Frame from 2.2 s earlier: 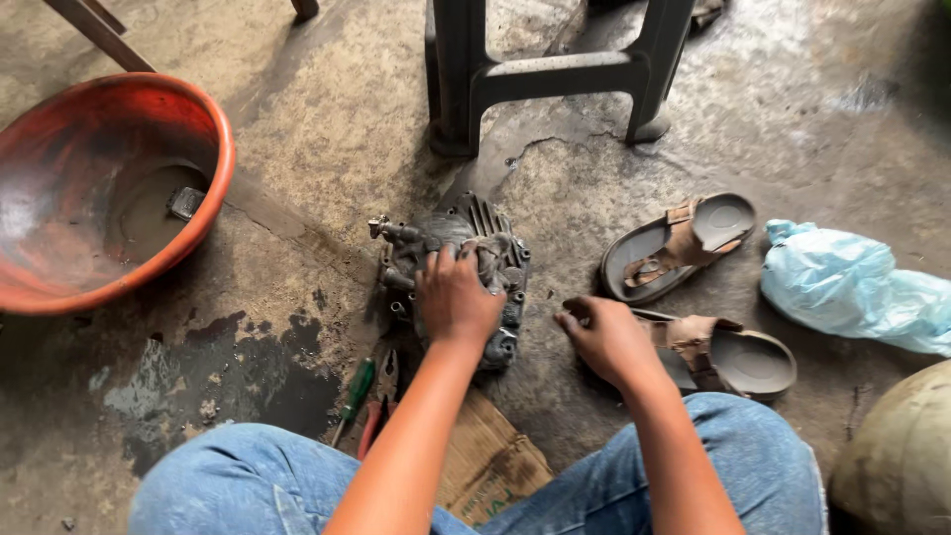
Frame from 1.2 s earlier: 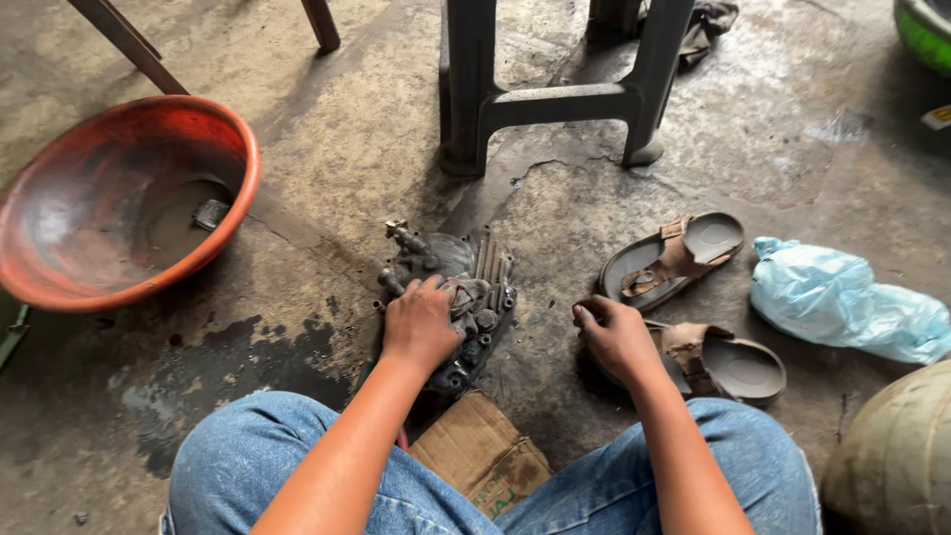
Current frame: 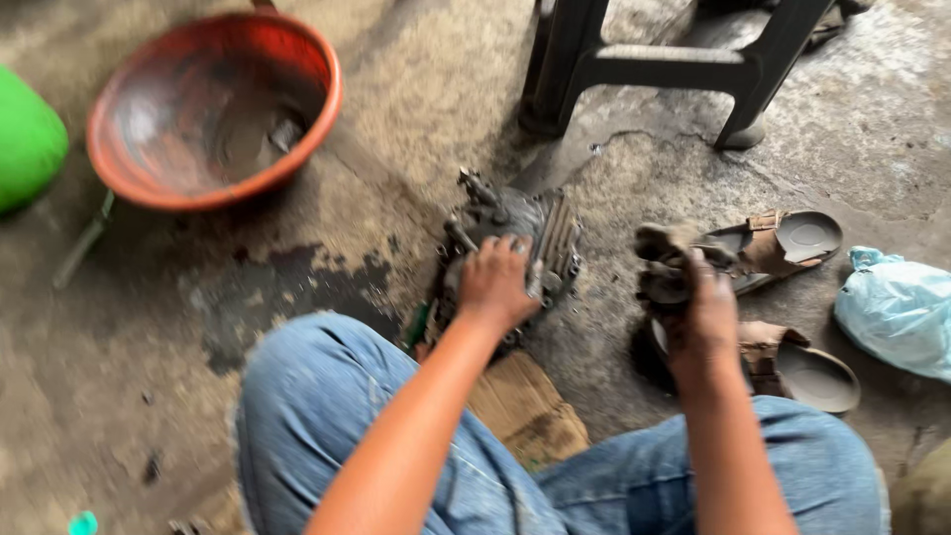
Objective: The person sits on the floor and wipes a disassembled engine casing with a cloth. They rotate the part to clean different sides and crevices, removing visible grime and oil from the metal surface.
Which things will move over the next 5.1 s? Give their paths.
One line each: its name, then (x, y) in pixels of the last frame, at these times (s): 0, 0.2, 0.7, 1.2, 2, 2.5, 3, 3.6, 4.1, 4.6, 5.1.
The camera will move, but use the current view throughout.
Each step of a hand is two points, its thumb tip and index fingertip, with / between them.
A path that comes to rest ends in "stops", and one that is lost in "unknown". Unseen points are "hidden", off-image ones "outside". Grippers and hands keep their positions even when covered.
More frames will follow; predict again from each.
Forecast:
grey metal engine casing: (507, 265) (515, 258) (483, 262) (483, 262) (459, 262) (478, 262) (475, 245) (484, 250) (468, 246) (466, 247) (484, 245)
dark greasy cloth: (672, 267) (645, 284) (637, 281) (474, 237) (484, 274) (581, 251) (507, 265) (464, 307) (469, 254) (517, 271) (587, 243)
left hand: (532, 283)/(520, 241) (531, 299)/(527, 239) (358, 192)/(407, 182) (347, 244)/(385, 238) (420, 237)/(418, 251) (440, 254)/(440, 250) (458, 284)/(461, 274) (417, 260)/(418, 262) (409, 234)/(412, 226) (408, 228)/(410, 226) (428, 228)/(428, 230)
right hand: (694, 258)/(680, 252) (665, 281)/(662, 277) (639, 277)/(640, 270) (474, 290)/(465, 272) (451, 286)/(479, 259) (607, 243)/(580, 248) (499, 302)/(516, 263) (450, 346)/(440, 322) (457, 260)/(465, 238) (528, 255)/(532, 242) (611, 226)/(597, 227)

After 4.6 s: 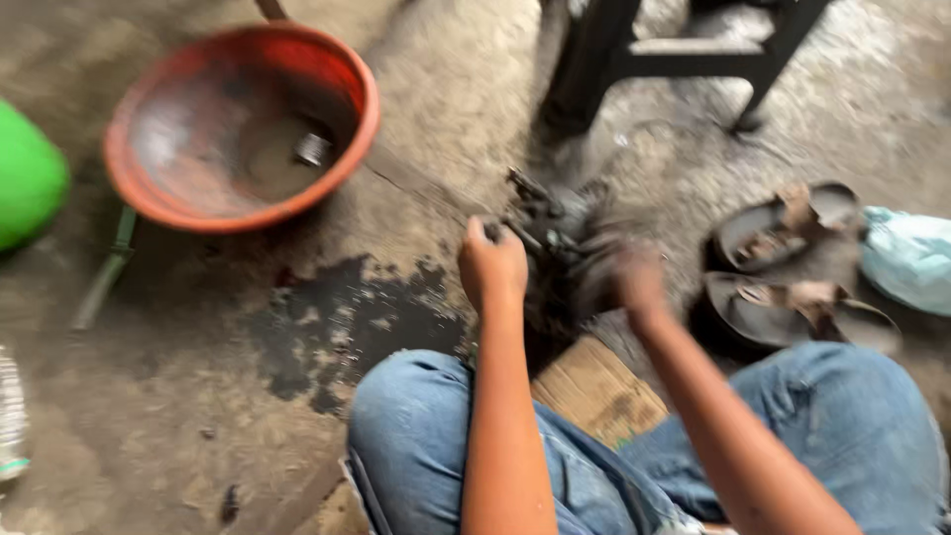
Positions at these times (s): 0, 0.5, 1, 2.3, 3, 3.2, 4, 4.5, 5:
grey metal engine casing: (562, 250) (579, 246) (572, 238) (568, 233) (570, 234) (567, 235) (576, 236) (577, 234) (575, 244)
dark greasy cloth: (599, 267) (657, 233) (643, 167) (631, 165) (640, 139) (615, 210) (672, 249) (644, 270) (641, 248)
left hand: (501, 237)/(498, 235) (522, 236)/(516, 237) (603, 274)/(579, 220) (592, 256)/(588, 234) (598, 264)/(592, 241) (597, 267)/(592, 241) (607, 253)/(589, 233) (627, 271)/(591, 230) (612, 257)/(588, 240)
right hand: (610, 251)/(608, 238) (682, 214)/(664, 217) (634, 193)/(644, 172) (629, 157)/(633, 167) (653, 136)/(653, 123) (618, 206)/(613, 187) (686, 236)/(674, 237) (656, 282)/(646, 277) (642, 287)/(646, 274)

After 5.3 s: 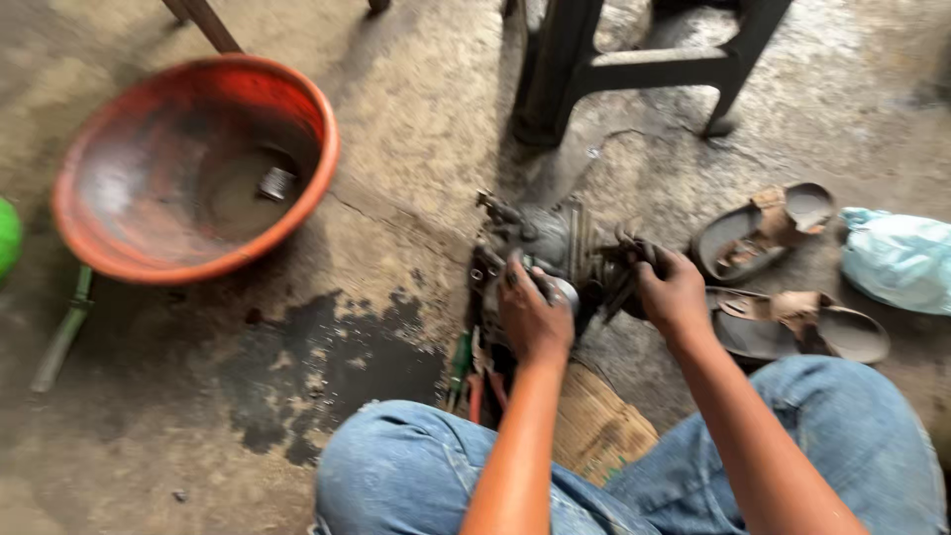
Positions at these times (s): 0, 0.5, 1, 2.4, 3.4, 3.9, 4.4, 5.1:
grey metal engine casing: (538, 270) (539, 265) (528, 269) (544, 279) (563, 295) (551, 280) stops
dark greasy cloth: (621, 275) (608, 315) (587, 277) (599, 306) (644, 298) (621, 293) (680, 284) (645, 249)
left hand: (542, 269)/(521, 249) (548, 278)/(513, 247) (537, 265)/(514, 251) (544, 282)/(516, 252) (555, 285)/(540, 271) (543, 277)/(527, 263) (546, 280)/(528, 258) (537, 273)/(524, 258)
right hand: (633, 266)/(624, 260) (611, 339)/(605, 322) (584, 317)/(565, 276) (581, 333)/(585, 320) (641, 320)/(646, 298) (650, 319)/(645, 295) (717, 281)/(703, 265) (669, 286)/(657, 286)

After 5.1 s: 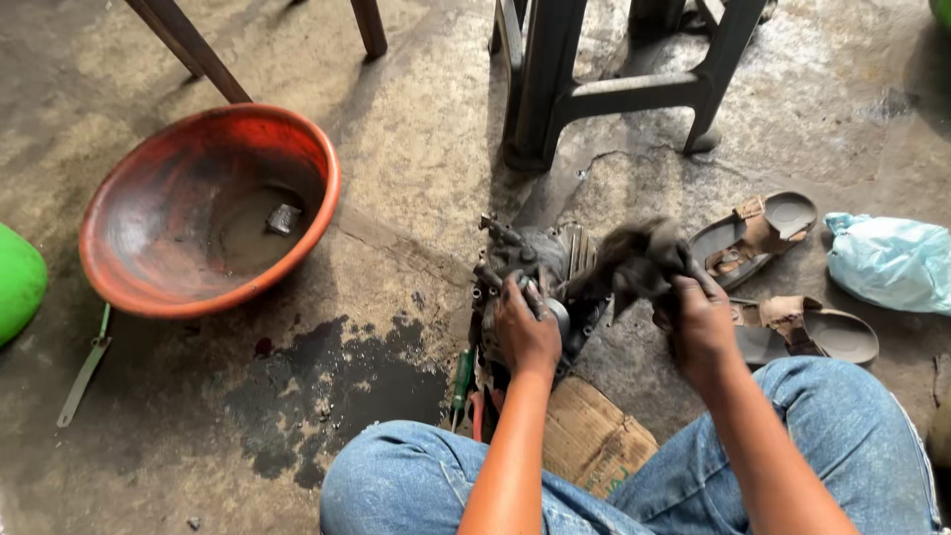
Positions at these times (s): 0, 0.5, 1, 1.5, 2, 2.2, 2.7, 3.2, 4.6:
grey metal engine casing: (538, 294) (541, 292) (540, 300) (545, 302) (543, 295) (544, 297) (540, 295) (550, 284) (539, 313)
dark greasy cloth: (636, 262) (575, 339) (583, 332) (589, 351) (584, 339) (585, 347) (649, 335) (666, 298) (646, 278)
left hand: (529, 287)/(517, 274) (537, 291)/(519, 271) (536, 305)/(516, 279) (538, 298)/(526, 278) (535, 293)/(526, 275) (534, 289)/(525, 274) (532, 283)/(520, 275) (579, 301)/(533, 283) (502, 277)/(456, 275)
right hand: (661, 296)/(650, 297) (578, 402)/(574, 388) (576, 401)/(574, 367) (588, 382)/(575, 353) (594, 364)/(592, 374) (601, 378)/(589, 369) (699, 323)/(677, 324) (709, 296)/(712, 281) (652, 289)/(654, 252)

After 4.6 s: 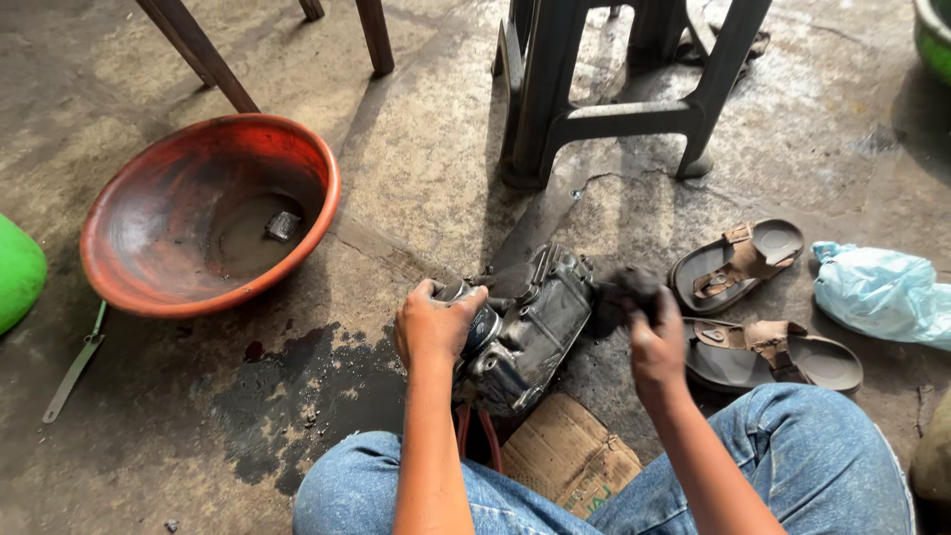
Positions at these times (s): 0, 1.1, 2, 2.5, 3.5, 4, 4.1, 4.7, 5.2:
grey metal engine casing: (520, 330) (469, 333) (471, 338) (477, 347) (488, 321) (485, 341) (492, 335) (502, 343) (520, 345)
dark greasy cloth: (626, 299) (574, 247) (646, 249) (559, 295) (656, 264) (563, 274) (580, 286) (519, 298) (540, 330)
left hand: (485, 293)/(441, 290) (411, 290)/(406, 300) (406, 290)/(401, 308) (414, 289)/(404, 307) (415, 275)/(404, 294) (423, 278)/(404, 292) (428, 275)/(404, 287) (443, 277)/(404, 284) (477, 278)/(436, 273)
right hand: (631, 310)/(633, 274) (573, 263)/(573, 241) (662, 259)/(661, 244) (592, 336)/(586, 311) (691, 244)/(689, 230) (584, 323)/(583, 290) (599, 334)/(604, 303) (492, 382)/(471, 357) (508, 368)/(495, 320)

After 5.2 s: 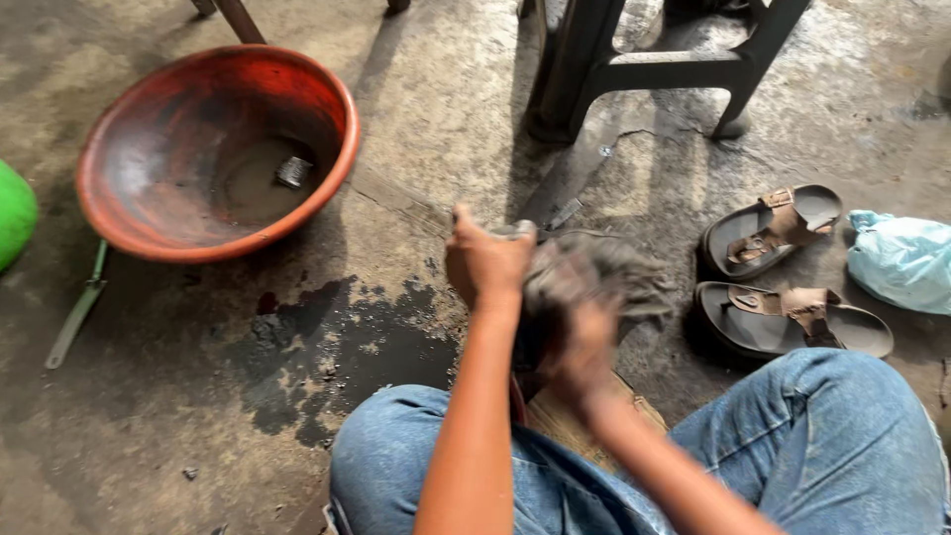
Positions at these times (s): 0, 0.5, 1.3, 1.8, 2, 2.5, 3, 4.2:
grey metal engine casing: (568, 297) (573, 302) (565, 287) (590, 290) (588, 282) (575, 258) stops
dark greasy cloth: (599, 279) (642, 271) (590, 340) (609, 362) (621, 344) (699, 284) (635, 224) (610, 185)
left hand: (525, 226)/(480, 219) (534, 231)/(483, 218) (509, 187)/(468, 197) (559, 189)/(525, 218) (569, 183)/(536, 211) (548, 167)/(528, 200) (553, 178)/(528, 207) (541, 167)/(525, 200)
right hand: (561, 318)/(552, 268) (668, 273)/(684, 233) (637, 295)/(610, 281) (652, 303)/(620, 291) (649, 298)/(618, 287) (732, 268)/(714, 269) (653, 239)/(637, 210) (642, 224)/(633, 207)

